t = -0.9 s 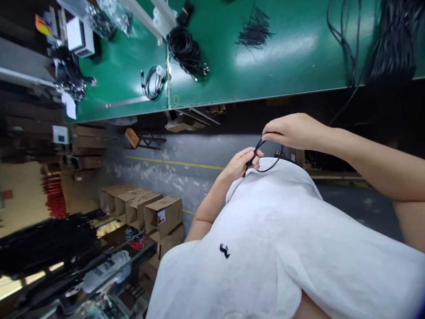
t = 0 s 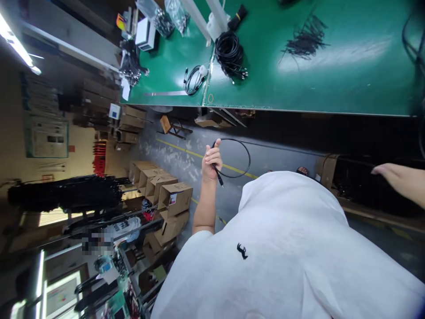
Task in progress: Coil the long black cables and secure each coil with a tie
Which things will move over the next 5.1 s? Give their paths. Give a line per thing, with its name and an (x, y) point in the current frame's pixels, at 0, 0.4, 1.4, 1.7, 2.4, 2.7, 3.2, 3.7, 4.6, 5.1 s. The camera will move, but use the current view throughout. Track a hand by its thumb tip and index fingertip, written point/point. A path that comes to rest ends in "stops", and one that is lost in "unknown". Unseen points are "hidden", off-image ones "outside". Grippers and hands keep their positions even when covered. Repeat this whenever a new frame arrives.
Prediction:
long black cable: (232, 157) (228, 155) (255, 156) (225, 153) (324, 156) (317, 162) (273, 154) (237, 137) (289, 171) (254, 152)
left hand: (209, 146)/(212, 137) (216, 146)/(220, 139) (233, 146)/(241, 139) (204, 147)/(207, 140) (316, 147)/(312, 156) (316, 157)/(311, 164) (269, 141)/(277, 151) (213, 128)/(220, 133) (283, 164)/(284, 175) (255, 144)/(256, 148)

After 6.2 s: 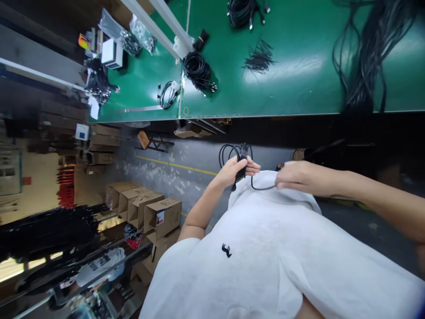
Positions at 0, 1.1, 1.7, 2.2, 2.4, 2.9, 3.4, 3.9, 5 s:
long black cable: (238, 159) (241, 160) (248, 179) (243, 178) (238, 176) (219, 169) (217, 131) (218, 112) (232, 101)
left hand: (250, 158)/(251, 162) (256, 162)/(257, 166) (253, 184)/(255, 188) (239, 171)/(241, 175) (229, 165)/(229, 173) (212, 170)/(219, 174) (210, 128)/(212, 134) (214, 107)/(219, 117) (231, 98)/(234, 111)
right hand: (277, 185)/(282, 191) (271, 170)/(270, 171) (254, 170)/(245, 171) (243, 172)/(246, 169) (246, 168)/(245, 158) (225, 159)/(223, 160) (221, 129)/(226, 138) (273, 79)/(274, 82) (242, 115)/(245, 120)

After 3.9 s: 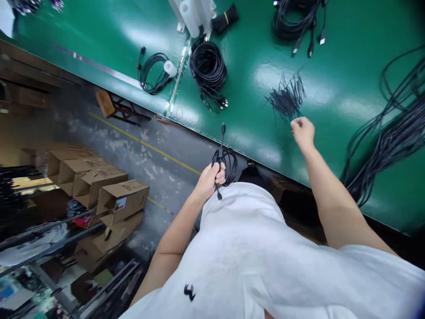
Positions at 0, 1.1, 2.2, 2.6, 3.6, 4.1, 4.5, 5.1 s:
long black cable: (225, 165) (246, 156) (228, 156) (238, 172) (236, 149) (236, 149) (231, 139) (239, 149)
left hand: (223, 161)/(223, 168) (248, 169)/(244, 177) (235, 163)/(239, 156) (240, 165)/(237, 165) (229, 143)/(230, 126) (239, 152)/(234, 157) (246, 146)/(242, 144) (242, 152)/(242, 149)
right hand: (290, 126)/(288, 126) (250, 174)/(249, 175) (236, 171)/(231, 168) (238, 163)/(238, 163) unknown

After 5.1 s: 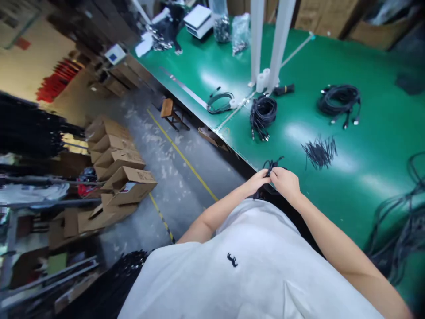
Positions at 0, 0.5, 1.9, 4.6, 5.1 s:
long black cable: (270, 175) (293, 176) (266, 111) stops
long black cable: hidden hidden hidden outside (233, 231)
left hand: (273, 179)/(274, 176) (284, 169)/(281, 173) (243, 113)/(243, 102) (258, 271)/(253, 267) (209, 213)/(213, 217)
right hand: (273, 173)/(272, 178) (298, 177)/(302, 169) (301, 246)/(299, 249) outside (264, 280)/(264, 276)

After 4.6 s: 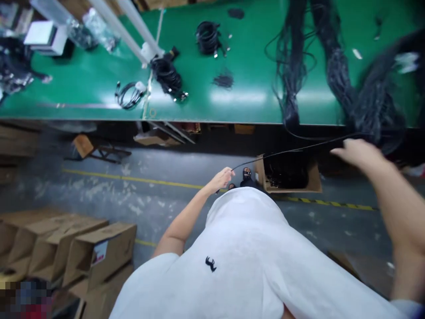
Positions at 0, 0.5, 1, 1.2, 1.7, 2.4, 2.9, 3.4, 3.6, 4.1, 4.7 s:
long black cable: (289, 151) (206, 170) (211, 175) (208, 173) (192, 174) (224, 170) (200, 156) (185, 151) (193, 141) (229, 157) (225, 161)
left hand: (236, 172)/(236, 177) (175, 170)/(181, 169) (205, 179)/(213, 183) (202, 177)/(211, 181) (164, 165)/(174, 165) (214, 160)/(215, 171) (198, 150)/(201, 149) (168, 139)/(172, 138) (192, 137)/(196, 141) (234, 155)/(236, 166) (220, 154)/(222, 159)
right hand: (301, 147)/(304, 137) (251, 181)/(252, 183) (219, 171)/(221, 173) (214, 162)/(216, 165) (235, 149)/(236, 156) (239, 148)/(238, 154) (251, 162)/(254, 165) unknown

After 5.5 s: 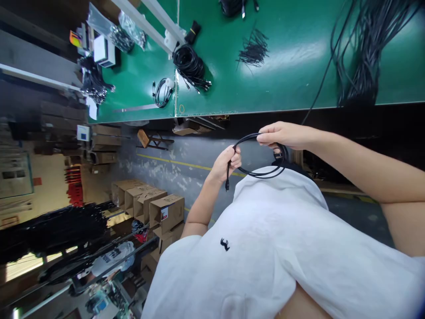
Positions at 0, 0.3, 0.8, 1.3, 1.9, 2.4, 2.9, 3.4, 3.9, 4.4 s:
long black cable: (260, 156) (262, 166) (265, 163) (259, 164) (212, 155) (251, 148) (262, 154) (241, 152) (223, 147) (252, 155)
left hand: (234, 147)/(235, 153) (244, 158)/(249, 161) (245, 151)/(250, 158) (235, 153)/(238, 157) (193, 154)/(194, 150) (251, 151)/(257, 155) (254, 148)/(257, 155) (221, 146)/(226, 149) (208, 141)/(210, 140) (249, 157)/(256, 162)
right hand: (253, 139)/(263, 146) (257, 150)/(262, 155) (268, 137)/(265, 140) (288, 122)/(284, 126) (350, 109)/(349, 115) (272, 161)/(283, 165) (270, 124)/(271, 131) (312, 98)/(314, 109) (310, 141)/(302, 148) (263, 148)/(266, 154)

